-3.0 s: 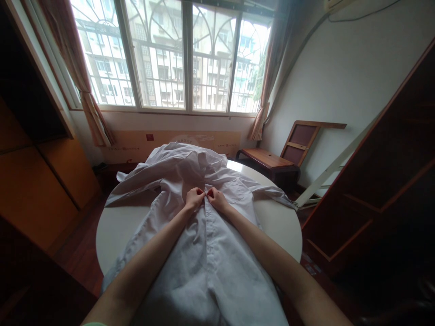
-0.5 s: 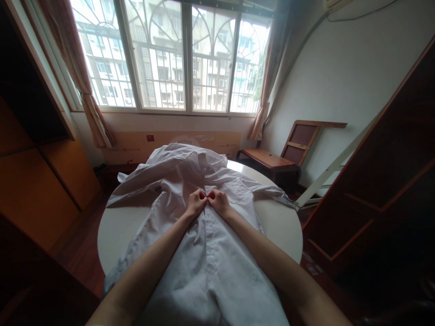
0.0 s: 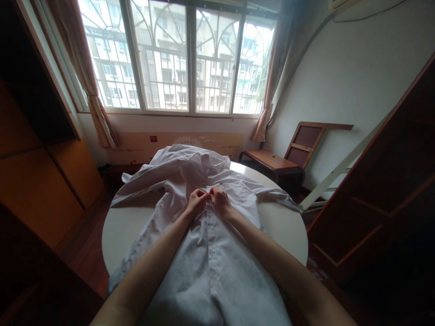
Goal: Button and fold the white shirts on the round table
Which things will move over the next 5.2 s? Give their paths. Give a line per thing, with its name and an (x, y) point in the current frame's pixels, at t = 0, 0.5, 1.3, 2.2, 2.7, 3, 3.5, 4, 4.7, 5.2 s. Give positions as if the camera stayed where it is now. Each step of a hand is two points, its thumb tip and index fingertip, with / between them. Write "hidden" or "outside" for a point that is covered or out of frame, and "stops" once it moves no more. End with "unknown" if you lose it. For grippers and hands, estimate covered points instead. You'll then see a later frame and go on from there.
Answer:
left hand: (207, 196)/(206, 197) (209, 196)/(209, 196) (210, 198)/(210, 198) (210, 198)/(210, 195) (210, 198)/(211, 196) (209, 198)/(211, 197) (210, 196)/(210, 197) (209, 195)/(209, 197) (192, 191)/(192, 189) (189, 191)/(190, 189)

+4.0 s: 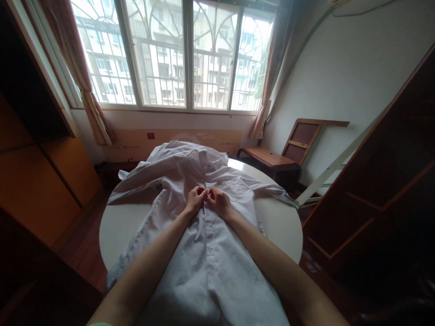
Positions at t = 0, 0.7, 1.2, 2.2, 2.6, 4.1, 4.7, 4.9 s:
left hand: (206, 191)/(207, 193) (190, 188)/(189, 186) (186, 187)/(188, 185) (203, 198)/(204, 197) (211, 228)/(209, 209) (214, 218)/(211, 220) (211, 220)/(211, 220) (209, 220)/(211, 219)
right hand: (207, 195)/(209, 196) (213, 194)/(212, 196) (207, 198)/(205, 198) (217, 220)/(210, 219) (220, 226)/(216, 220) (215, 212)/(219, 216) (216, 211)/(220, 220) (217, 214)/(219, 222)

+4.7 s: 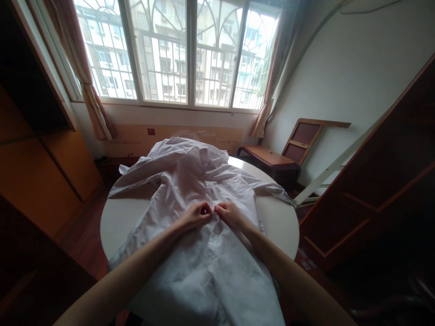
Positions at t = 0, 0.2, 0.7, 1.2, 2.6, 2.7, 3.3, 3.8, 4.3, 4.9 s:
right hand: (215, 207)/(219, 216) (216, 210)/(218, 217) (216, 211)/(215, 218) (216, 218)/(216, 217) (216, 216)/(213, 216) stops

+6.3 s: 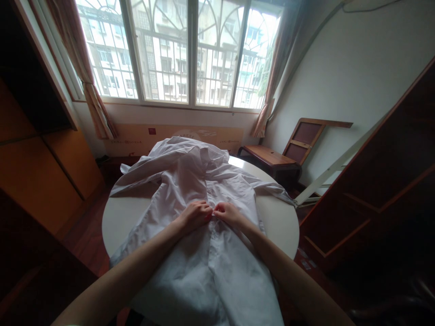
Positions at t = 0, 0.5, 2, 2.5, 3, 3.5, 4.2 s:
left hand: (211, 216)/(208, 219) (209, 211)/(209, 213) (206, 213)/(206, 214) (209, 213)/(207, 213) (215, 248)/(217, 241) (218, 251)/(223, 244) (216, 249)/(218, 245)
right hand: (215, 213)/(214, 215) (216, 212)/(215, 215) (213, 210)/(213, 214) (211, 218)/(221, 224) (226, 241)/(221, 231) (226, 230)/(223, 225) (223, 227)/(230, 226)

